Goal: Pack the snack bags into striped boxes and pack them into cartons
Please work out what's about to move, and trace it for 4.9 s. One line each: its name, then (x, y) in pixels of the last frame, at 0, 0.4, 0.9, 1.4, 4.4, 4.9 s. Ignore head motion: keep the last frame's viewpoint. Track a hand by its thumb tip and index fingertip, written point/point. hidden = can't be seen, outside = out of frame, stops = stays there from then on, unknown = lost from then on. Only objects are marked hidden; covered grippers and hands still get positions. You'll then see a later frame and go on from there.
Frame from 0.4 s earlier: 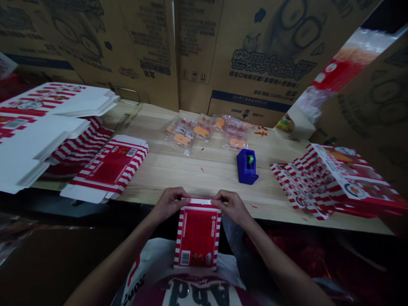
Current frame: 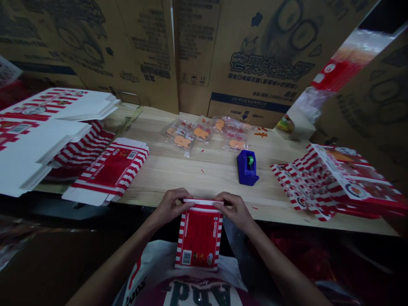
red and white striped box: (200, 235) (199, 238) (200, 235) (198, 236) (363, 166) (363, 166)
red and white striped box: (111, 170) (111, 170) (111, 170) (111, 170) hidden (122, 167)
right hand: (215, 202)/(215, 206) (214, 209)/(212, 212) (258, 172)/(258, 173) (256, 179)/(251, 180) unknown

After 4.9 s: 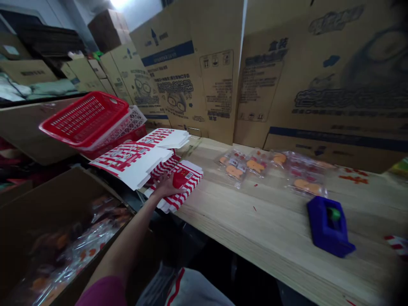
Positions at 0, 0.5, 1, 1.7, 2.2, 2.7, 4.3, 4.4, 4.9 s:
red and white striped box: (178, 183) (178, 184) (184, 178) (250, 232) (244, 264) (244, 271) (246, 281) (243, 277) (241, 261)
left hand: (184, 191)/(173, 174) (186, 193)/(175, 175) (191, 195)/(181, 166) (237, 223)/(235, 222) (237, 225)/(236, 208) (235, 227)/(236, 226) (235, 241)/(236, 237) (234, 240)/(234, 237) (238, 221)/(236, 214)

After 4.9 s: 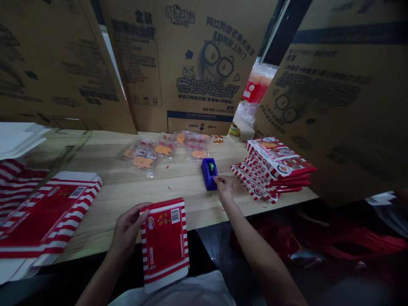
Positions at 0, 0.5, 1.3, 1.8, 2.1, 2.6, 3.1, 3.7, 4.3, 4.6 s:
red and white striped box: (164, 243) (153, 250) (148, 260) (136, 208) (138, 200) (129, 218) (135, 220) (144, 220) (145, 222) (139, 220)
clear snack bag with orange label: (144, 157) (144, 157) (144, 157) (145, 162) (145, 165) (146, 170) (192, 213) (191, 208) (184, 209) hidden
left hand: (150, 212)/(151, 205) (155, 203)/(155, 201) (168, 215)/(169, 214) (107, 225)/(99, 220) (139, 225)/(132, 191) (140, 229)/(133, 197) (142, 235)/(140, 201) (150, 241)/(153, 203) (150, 243)/(154, 205) (150, 235)/(145, 201)

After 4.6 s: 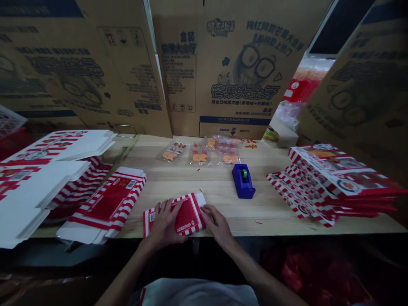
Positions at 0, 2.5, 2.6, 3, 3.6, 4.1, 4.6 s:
red and white striped box: (175, 217) hidden hidden hidden (209, 248) (210, 254) (211, 260)

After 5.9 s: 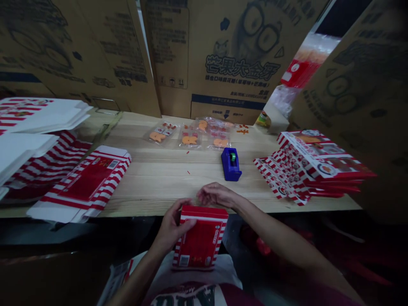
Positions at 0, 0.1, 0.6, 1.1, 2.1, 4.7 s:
red and white striped box: (200, 238) (200, 238) (184, 204) (185, 199) stops
left hand: (196, 220)/(195, 206) (197, 224)/(198, 214) (175, 185)/(172, 177) (150, 157)/(182, 155) (150, 147)/(183, 138) (102, 152)/(138, 132)
right hand: (205, 191)/(200, 197) (214, 179)/(204, 184) (234, 170)/(232, 171) (232, 167)/(219, 169) (244, 152)/(216, 143) (234, 143)/(207, 136)

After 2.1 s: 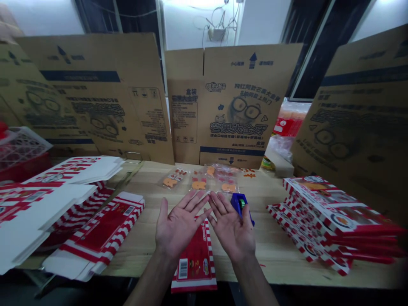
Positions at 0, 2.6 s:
left hand: (166, 196)/(193, 187) (130, 200)/(159, 184)
right hand: (246, 200)/(220, 192) (235, 192)/(212, 185)

